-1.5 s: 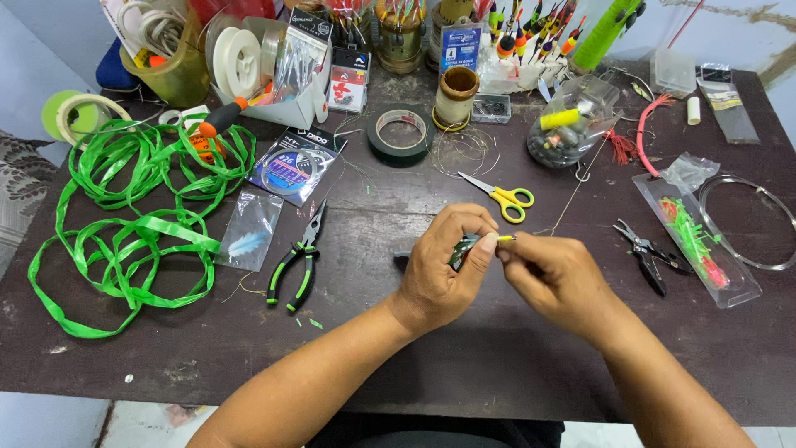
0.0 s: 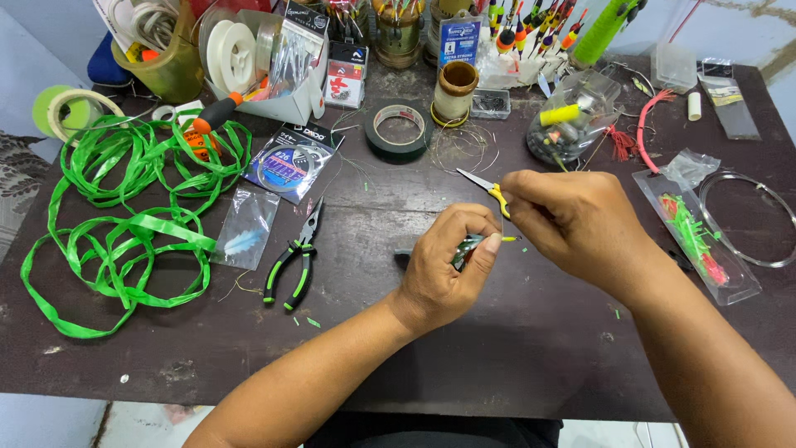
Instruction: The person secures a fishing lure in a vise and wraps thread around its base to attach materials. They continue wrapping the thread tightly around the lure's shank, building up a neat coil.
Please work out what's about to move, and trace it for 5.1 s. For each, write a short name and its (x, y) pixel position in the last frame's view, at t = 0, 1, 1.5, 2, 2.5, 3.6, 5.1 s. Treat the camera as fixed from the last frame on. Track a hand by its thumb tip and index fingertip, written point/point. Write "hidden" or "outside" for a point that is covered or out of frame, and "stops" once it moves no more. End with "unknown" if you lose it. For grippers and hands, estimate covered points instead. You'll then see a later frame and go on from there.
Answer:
thin tying thread: (504, 212) (503, 251) (503, 268) (516, 255) (511, 219) (504, 229) (487, 250)
left hand: (494, 240)/(493, 239) (495, 236)/(497, 238) (493, 238)/(494, 237) (499, 242)/(500, 238) (500, 245)/(504, 235) (496, 248)/(503, 239) (483, 249)/(455, 215)
right hand: (512, 202)/(513, 208) (506, 265)/(493, 265) (511, 293)/(512, 306) (527, 270)/(532, 276) (529, 215)/(528, 228) (510, 234)/(509, 242) (491, 258)/(489, 263)

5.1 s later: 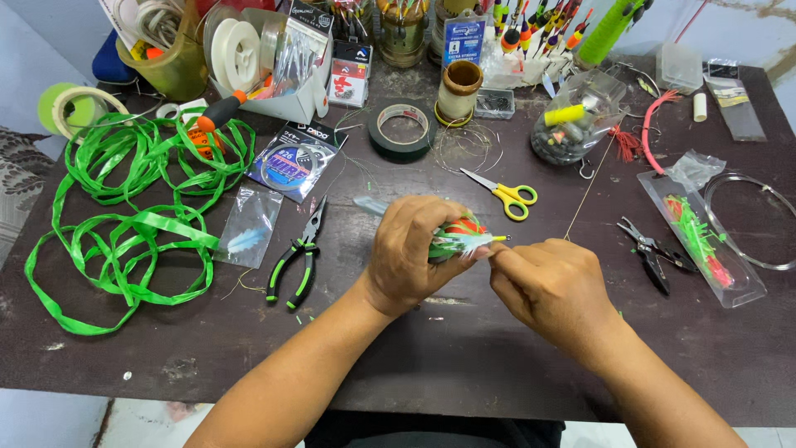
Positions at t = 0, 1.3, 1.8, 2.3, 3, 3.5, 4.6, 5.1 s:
small vise with feathered fishing lure: (455, 241) (456, 222) (449, 168) (449, 106) (479, 178) (491, 184) (462, 143) (442, 121)
thin tying thread: (490, 250) (487, 229) (482, 191) (482, 142) (538, 162) (557, 140) (504, 131) (476, 144)
left hand: (486, 249)/(458, 214) (468, 239)/(461, 201) (478, 181)/(443, 146) (478, 128)/(440, 80) (489, 198)/(479, 174) (493, 213)/(486, 193) (474, 166)/(470, 140) (460, 141)/(442, 102)
right hand: (494, 258)/(492, 263) (488, 250)/(493, 257) (490, 213)/(497, 231) (491, 172)/(491, 186) (547, 169)/(547, 177) (593, 119)/(580, 137) (507, 151)/(513, 149) (486, 171)/(480, 176)

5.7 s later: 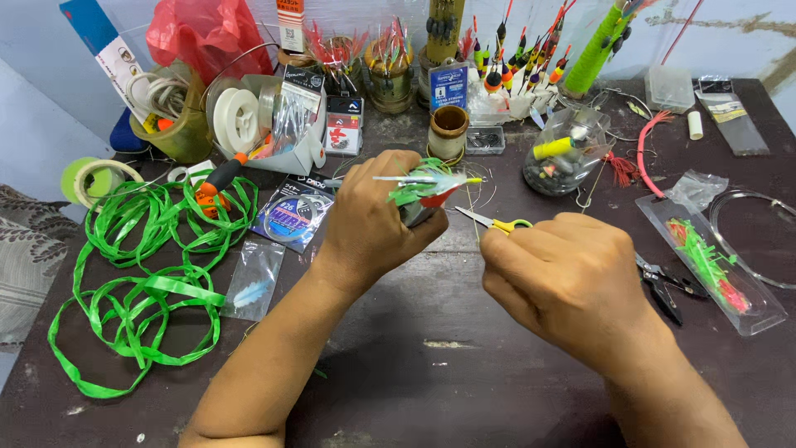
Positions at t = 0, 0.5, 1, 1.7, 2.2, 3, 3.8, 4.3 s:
small vise with feathered fishing lure: (428, 192) (458, 228) (464, 237) (412, 179) (420, 187) (454, 223) (444, 219) (421, 174)
thin tying thread: (475, 223) (525, 213) (517, 194) (451, 197) (461, 210) (509, 205) (482, 198) (456, 187)
left hand: (439, 210)/(423, 167) (468, 242)/(461, 200) (474, 258)/(467, 211) (432, 187)/(407, 159) (441, 192)/(414, 165) (475, 243)/(452, 191) (468, 229)/(445, 187) (439, 197)/(422, 166)
right hand: (484, 249)/(504, 264) (553, 202)/(550, 221) (537, 179)/(538, 197) (461, 223)/(463, 233) (477, 237)/(475, 251) (534, 193)/(527, 213) (494, 194)/(480, 201) (462, 209)/(472, 222)

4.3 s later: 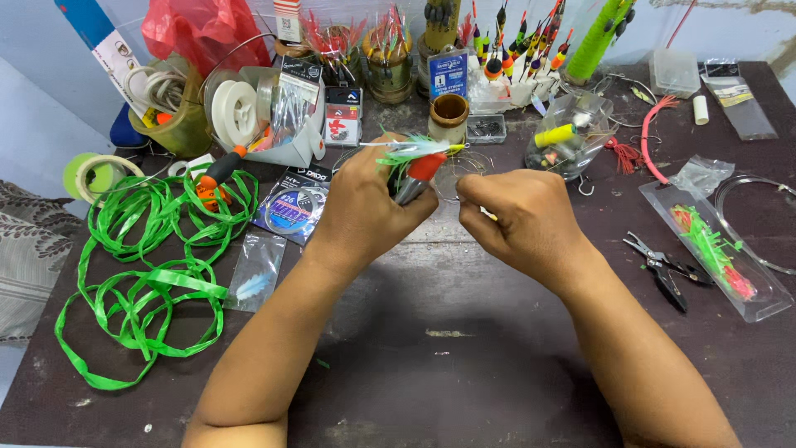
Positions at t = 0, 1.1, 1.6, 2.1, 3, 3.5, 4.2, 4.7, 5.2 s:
small vise with feathered fishing lure: (419, 163) (442, 196) (452, 207) (453, 210) (412, 176) (410, 172) (448, 207) stops
thin tying thread: (455, 175) (502, 183) (507, 179) (504, 180) (447, 187) (446, 197) (498, 187) (500, 183) (493, 181)
left hand: (438, 185)/(420, 154) (458, 210)/(439, 168) (469, 223)/(453, 178) (467, 230)/(457, 182) (440, 182)/(406, 151) (435, 179)/(403, 150) (463, 216)/(448, 177) (465, 220)/(455, 180) (472, 223)/(453, 183)
right hand: (461, 198)/(472, 211) (530, 180)/(525, 197) (534, 167)/(530, 188) (518, 165)/(523, 184) (451, 209)/(456, 219) (454, 222)/(470, 238) (523, 181)/(529, 206) (516, 172)/(519, 185) (502, 172)/(496, 180)

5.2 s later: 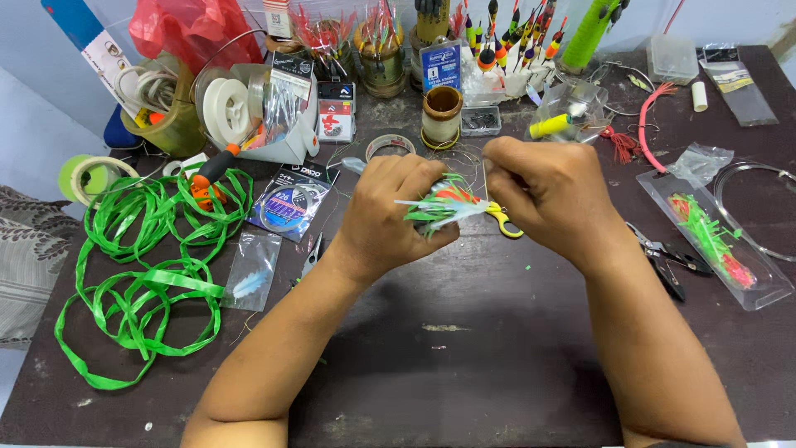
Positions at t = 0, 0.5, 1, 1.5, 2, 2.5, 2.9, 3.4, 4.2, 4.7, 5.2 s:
small vise with feathered fishing lure: (444, 205) (413, 163) (411, 161) (430, 176) (454, 199) (458, 203) (459, 204) (456, 204) (415, 167) (409, 163) (415, 173)
thin tying thread: (485, 174) (448, 167) (445, 179) (469, 179) (496, 162) (499, 161) (499, 161) (490, 170) (450, 157) (447, 176) (460, 188)
left hand: (465, 217)/(445, 176) (435, 182)/(419, 152) (426, 183)/(409, 149) (441, 198)/(425, 168) (460, 223)/(447, 200) (466, 230)/(463, 199) (467, 232)/(461, 197) (464, 224)/(457, 186) (436, 195)/(420, 160) (426, 183)/(409, 151) (435, 181)/(406, 152)
right hand: (495, 164)/(488, 173) (455, 187)/(471, 201) (455, 206)/(472, 227) (483, 194)/(497, 214) (528, 151)/(519, 167) (518, 145)/(517, 154) (510, 146)/(511, 151) (494, 157)/(488, 162) (461, 179)/(450, 183) (453, 197)/(466, 217) (483, 206)/(472, 226)

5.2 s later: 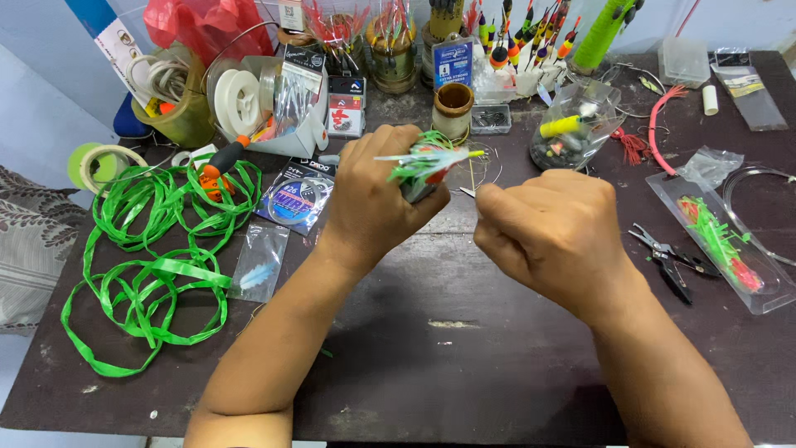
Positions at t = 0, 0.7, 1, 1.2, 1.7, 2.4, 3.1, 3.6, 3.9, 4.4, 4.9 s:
small vise with feathered fishing lure: (428, 167) (450, 200) (450, 199) (450, 199) (440, 188) (415, 154) (447, 188) (457, 202) (454, 201) (427, 167) (416, 149)
thin tying thread: (474, 182) (509, 170) (507, 169) (504, 169) (483, 167) (457, 174) (510, 171) (511, 168) (500, 168) (462, 162) (453, 165)
left hand: (447, 176)/(419, 146) (471, 209)/(447, 164) (473, 212)/(451, 162) (474, 217)/(452, 162) (467, 206)/(445, 161) (432, 170)/(414, 138) (461, 202)/(445, 161) (475, 214)/(461, 170) (469, 213)/(458, 169) (456, 181)/(434, 148) (432, 172)/(415, 139)
right hand: (496, 201)/(485, 220) (553, 152)/(528, 164) (540, 145)/(528, 162) (529, 145)/(521, 162) (488, 163)/(482, 165) (467, 198)/(479, 219) (537, 168)/(531, 189) (530, 146)/(527, 161) (504, 156)/(505, 161) (467, 177)/(459, 184) (454, 193)/(472, 207)

